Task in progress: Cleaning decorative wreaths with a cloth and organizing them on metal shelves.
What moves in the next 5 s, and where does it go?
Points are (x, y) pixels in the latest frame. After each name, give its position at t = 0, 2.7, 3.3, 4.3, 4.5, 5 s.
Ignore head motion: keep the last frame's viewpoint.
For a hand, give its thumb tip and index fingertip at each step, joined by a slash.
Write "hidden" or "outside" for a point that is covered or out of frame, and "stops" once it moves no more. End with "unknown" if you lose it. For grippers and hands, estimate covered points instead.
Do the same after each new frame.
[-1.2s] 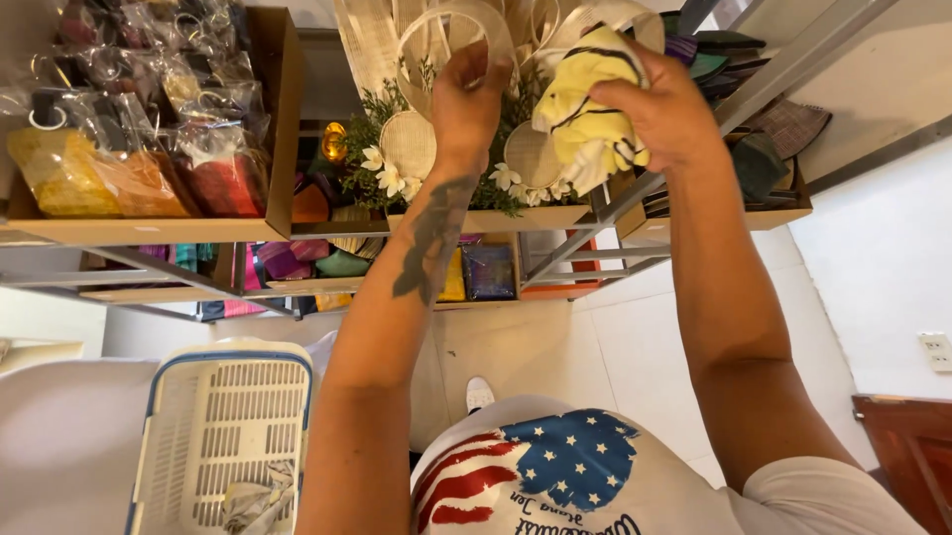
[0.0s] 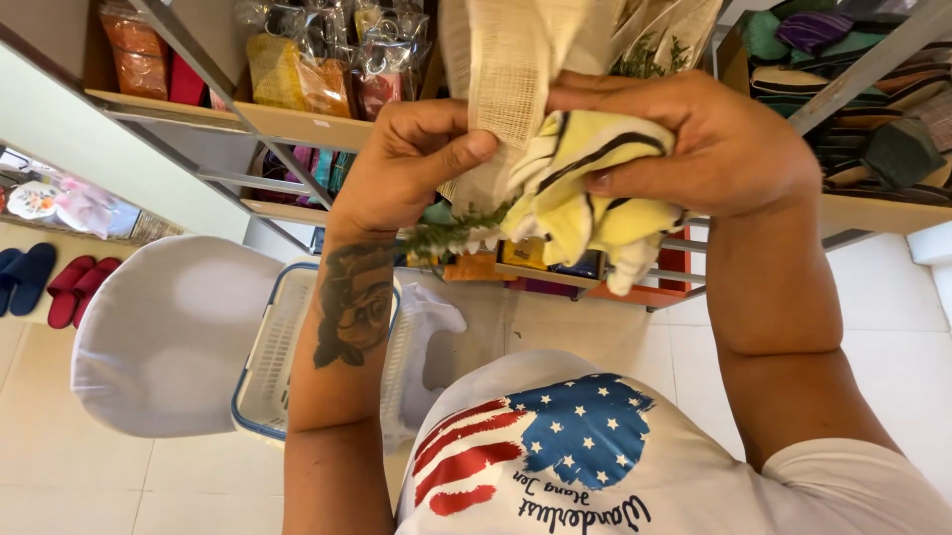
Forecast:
yellow cloth with black stripes: (592, 186) (683, 54) (694, 40) (715, 40) (718, 40) (694, 70)
green wreath with woven disc, white flowers and ribbon: (498, 186) (628, 112) (631, 107) (651, 82) stops
left hand: (485, 149)/(499, 127) (623, 5)/outside (622, 9)/outside (587, 118)/(572, 61) (605, 63)/(569, 1) (607, 41)/outside
right hand: (608, 196)/(556, 113) (668, 22)/outside (704, 34)/outside unknown

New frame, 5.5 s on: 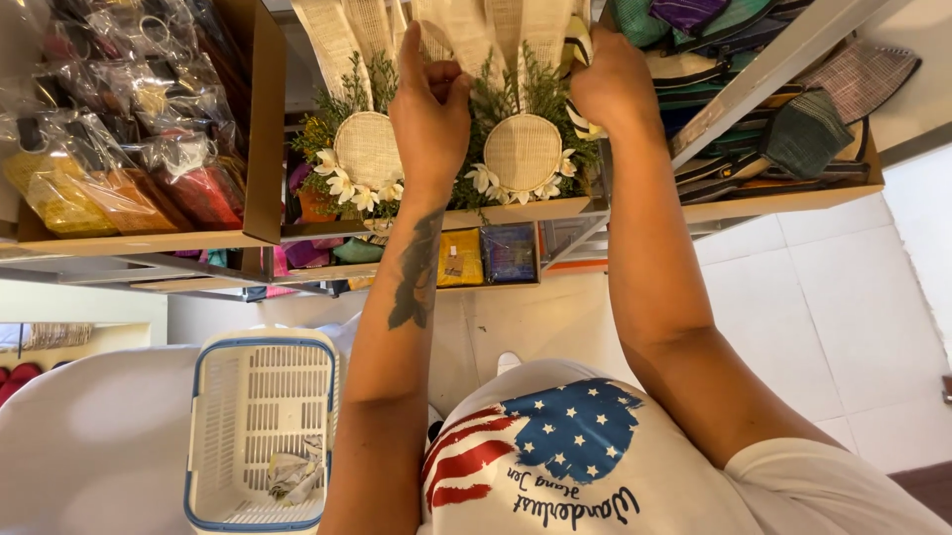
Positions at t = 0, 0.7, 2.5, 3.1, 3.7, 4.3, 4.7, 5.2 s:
yellow cloth with black stripes: (580, 74) (578, 76) hidden (522, 161) (678, 168) (537, 270) (426, 270) (350, 255)
green wreath with woven disc, white flowers and ribbon: (366, 144) (382, 121) (364, 166) stops
left hand: (463, 82)/(412, 26) (384, 146)/(329, 119) (530, 159)/(476, 92) (488, 227)/(476, 135) (441, 238)/(406, 202) (368, 268)/(297, 255) (368, 276)/(318, 255) (366, 315)/(356, 297)
right hand: (581, 71)/(579, 52) (565, 67)/(580, 25) unknown

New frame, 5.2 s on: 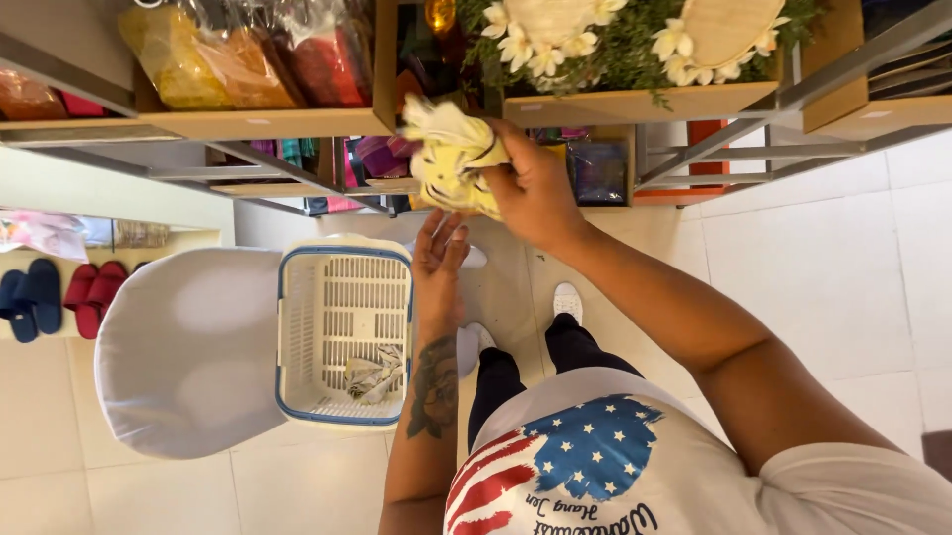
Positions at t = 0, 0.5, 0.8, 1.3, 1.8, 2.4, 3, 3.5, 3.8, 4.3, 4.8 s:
yellow cloth with black stripes: (451, 156) (458, 232) (458, 196) (473, 184) (479, 196) outside (441, 217) (423, 98) (406, 232) (413, 120) (416, 200)
left hand: (452, 229)/(436, 209) (422, 222)/(444, 211) (440, 180)/(463, 169) (438, 153)/(469, 145) (459, 190)/(478, 177) outside (378, 237)/(435, 248) (389, 206)/(423, 186) (373, 208)/(405, 192) (381, 198)/(415, 180) (390, 212)/(418, 198)
right hand: (479, 173)/(469, 138) (449, 133)/(444, 95) (447, 134)/(460, 96) (433, 109)/(462, 72) (479, 220)/(477, 177) (582, 209)/(570, 168) (450, 247)/(429, 199) (435, 134)/(417, 79) (417, 207)/(394, 199) (423, 154)/(388, 120) (431, 221)/(403, 199)

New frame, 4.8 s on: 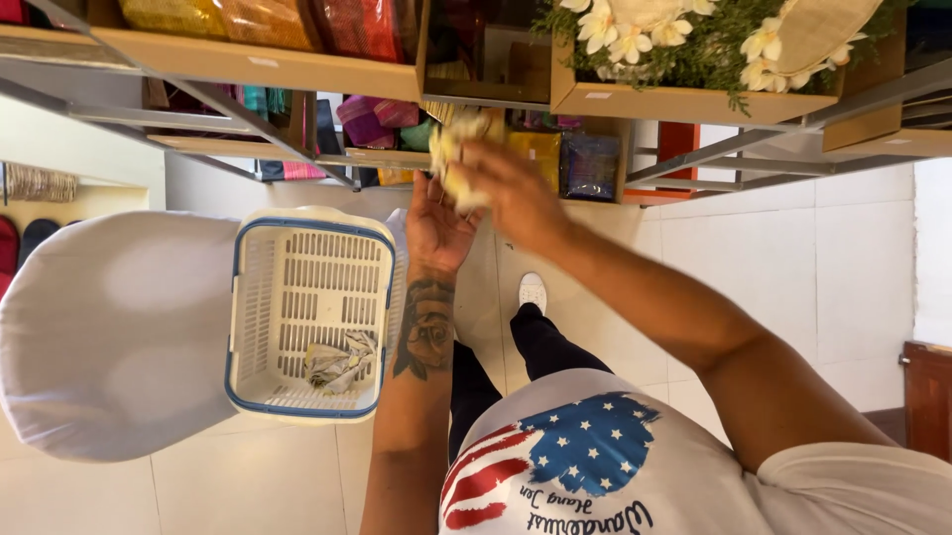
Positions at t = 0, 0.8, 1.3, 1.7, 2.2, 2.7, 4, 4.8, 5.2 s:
yellow cloth with black stripes: (463, 160) (649, 122) (689, 134) (737, 129) (735, 120) (702, 129) (459, 166) (457, 105) (469, 118)
shallow cardboard display box: (696, 71) (696, 71) (696, 71) (691, 33) (673, 26) (678, 47) stops
left hand: (418, 171)/(449, 160) (548, 122)/(515, 93) (527, 108)/(491, 76) (562, 103)/(536, 68) (553, 85)/(529, 50) (526, 125)/(504, 88) (424, 94)/(389, 65) (421, 182)/(458, 165) (479, 189)/(501, 183)
right hand: (472, 187)/(451, 158) (678, 142)/(649, 94) (713, 148)/(707, 102) (756, 136)/(771, 102) (754, 132)/(767, 94) (683, 154)/(691, 107) (480, 179)/(438, 135) (498, 150)/(458, 110) (481, 146)/(465, 108)

